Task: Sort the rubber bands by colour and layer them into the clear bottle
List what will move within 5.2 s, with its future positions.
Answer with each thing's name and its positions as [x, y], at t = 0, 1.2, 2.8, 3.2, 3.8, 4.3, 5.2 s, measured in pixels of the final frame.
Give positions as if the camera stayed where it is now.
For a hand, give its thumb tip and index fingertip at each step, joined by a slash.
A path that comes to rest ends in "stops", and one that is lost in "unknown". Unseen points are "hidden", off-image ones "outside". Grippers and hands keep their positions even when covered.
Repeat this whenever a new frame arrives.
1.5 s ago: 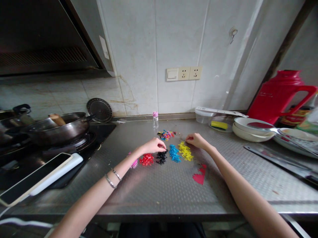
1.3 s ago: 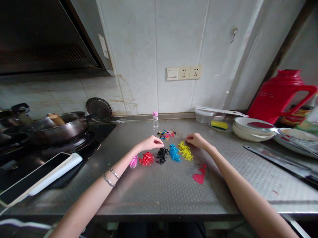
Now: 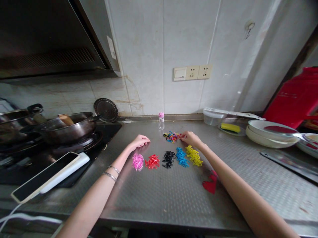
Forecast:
red rubber band: [179, 137] [154, 156] hidden hidden hidden hidden hidden
black rubber band: hidden hidden [167, 138] [168, 138] [173, 155] hidden hidden
left hand: [150, 141]/[150, 143] [150, 141]/[150, 143] [167, 139]/[167, 142] [168, 138]/[169, 140] [171, 156]/[172, 157] [175, 157]/[176, 156] [172, 151]/[174, 151]
right hand: [182, 139]/[180, 138] [157, 159]/[152, 158] [185, 136]/[183, 137] [185, 138]/[183, 138] [182, 139]/[181, 138] [181, 138]/[182, 138] [184, 137]/[184, 138]

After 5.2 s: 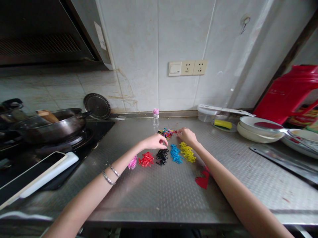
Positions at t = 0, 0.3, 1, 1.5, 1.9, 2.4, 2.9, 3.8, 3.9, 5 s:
red rubber band: [176, 132] [170, 133] [160, 140] hidden hidden hidden hidden hidden hidden hidden
blue rubber band: hidden hidden hidden [161, 137] [163, 136] [171, 141] hidden hidden hidden hidden
left hand: [166, 148]/[168, 148] [156, 135]/[157, 136] [150, 136]/[151, 136] [160, 139]/[162, 137] [161, 138]/[162, 139] [170, 142]/[171, 143] [163, 137]/[164, 139] [157, 137]/[156, 139] stops
right hand: [179, 134]/[178, 134] [169, 133]/[168, 134] [160, 141]/[158, 142] [182, 131]/[181, 132] [183, 132]/[182, 132] [183, 133]/[182, 133] [181, 134]/[180, 133] [178, 132]/[178, 133] [178, 132]/[178, 133] [172, 141]/[169, 142]

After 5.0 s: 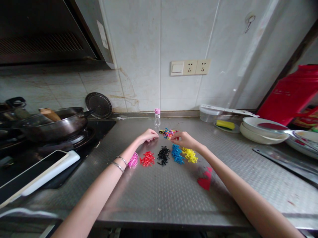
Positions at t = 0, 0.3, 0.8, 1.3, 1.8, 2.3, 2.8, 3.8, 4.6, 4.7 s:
black rubber band: hidden [161, 131] [161, 131] [161, 134] [165, 146] hidden hidden hidden hidden hidden
left hand: [159, 137]/[158, 138] [160, 133]/[161, 131] [160, 132]/[160, 132] [161, 135]/[162, 136] [165, 146]/[165, 147] [155, 138]/[155, 139] [154, 138]/[154, 140] [154, 139]/[154, 140] [154, 137]/[154, 137] [155, 136]/[155, 135]
right hand: [174, 141]/[171, 142] [178, 139]/[175, 141] [179, 139]/[177, 141] [181, 139]/[179, 141] [183, 137]/[181, 137] [178, 132]/[177, 129] [179, 131]/[177, 129] [178, 128]/[178, 129] [174, 140]/[171, 140] [176, 139]/[174, 138]

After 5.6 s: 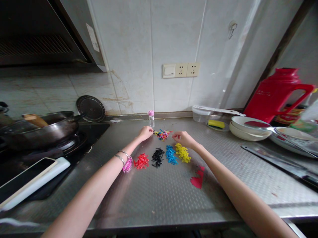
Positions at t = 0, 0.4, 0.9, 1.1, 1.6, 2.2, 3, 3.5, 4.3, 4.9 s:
black rubber band: [154, 132] [156, 142] hidden hidden hidden hidden hidden hidden hidden hidden
black rubber band: hidden hidden hidden hidden hidden hidden hidden [155, 132] [160, 147] hidden
left hand: [153, 133]/[154, 133] [155, 144]/[156, 144] [153, 143]/[153, 145] [150, 141]/[149, 144] [150, 141]/[148, 143] [149, 141]/[148, 143] [150, 137]/[151, 137] [153, 134]/[155, 134] [158, 148]/[159, 149] [148, 140]/[148, 140]
right hand: [176, 138]/[173, 139] [177, 138]/[173, 139] [175, 139]/[172, 138] [171, 138]/[169, 137] [168, 137]/[167, 137] [167, 137]/[166, 138] [171, 135]/[170, 136] [174, 136]/[172, 136] [172, 139]/[169, 137] [166, 142]/[163, 143]

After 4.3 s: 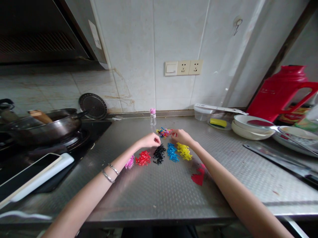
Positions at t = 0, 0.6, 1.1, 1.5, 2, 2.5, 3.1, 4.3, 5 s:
red rubber band: hidden hidden hidden [167, 135] [143, 146] [137, 153] hidden hidden hidden
yellow rubber band: hidden hidden hidden hidden hidden hidden hidden [164, 134] [176, 137]
left hand: [160, 146]/[160, 146] [149, 137]/[149, 138] [145, 138]/[145, 138] [145, 138]/[145, 138] [145, 137]/[145, 139] [145, 137]/[145, 139] [145, 138]/[145, 139] [165, 135]/[165, 136] [176, 136]/[176, 137]
right hand: [173, 136]/[170, 135] [168, 140]/[164, 140] unknown

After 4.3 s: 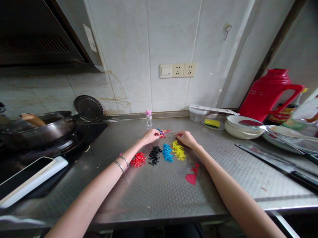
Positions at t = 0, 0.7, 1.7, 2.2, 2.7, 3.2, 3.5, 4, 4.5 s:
yellow rubber band: [160, 135] [171, 138] hidden hidden hidden hidden hidden hidden hidden
red rubber band: hidden hidden hidden hidden [166, 136] [164, 135] [165, 134] [142, 147] hidden
left hand: [160, 137]/[161, 137] [171, 137]/[172, 138] [158, 134]/[161, 133] [141, 131]/[143, 134] [141, 133]/[142, 136] [142, 134]/[142, 136] stops
right hand: [178, 137]/[176, 136] [178, 137]/[175, 137] [178, 137]/[175, 137] [177, 137]/[176, 137] [167, 138]/[165, 136] [166, 136]/[163, 136] [167, 135]/[164, 134] [147, 148]/[142, 148] [160, 133]/[157, 134]

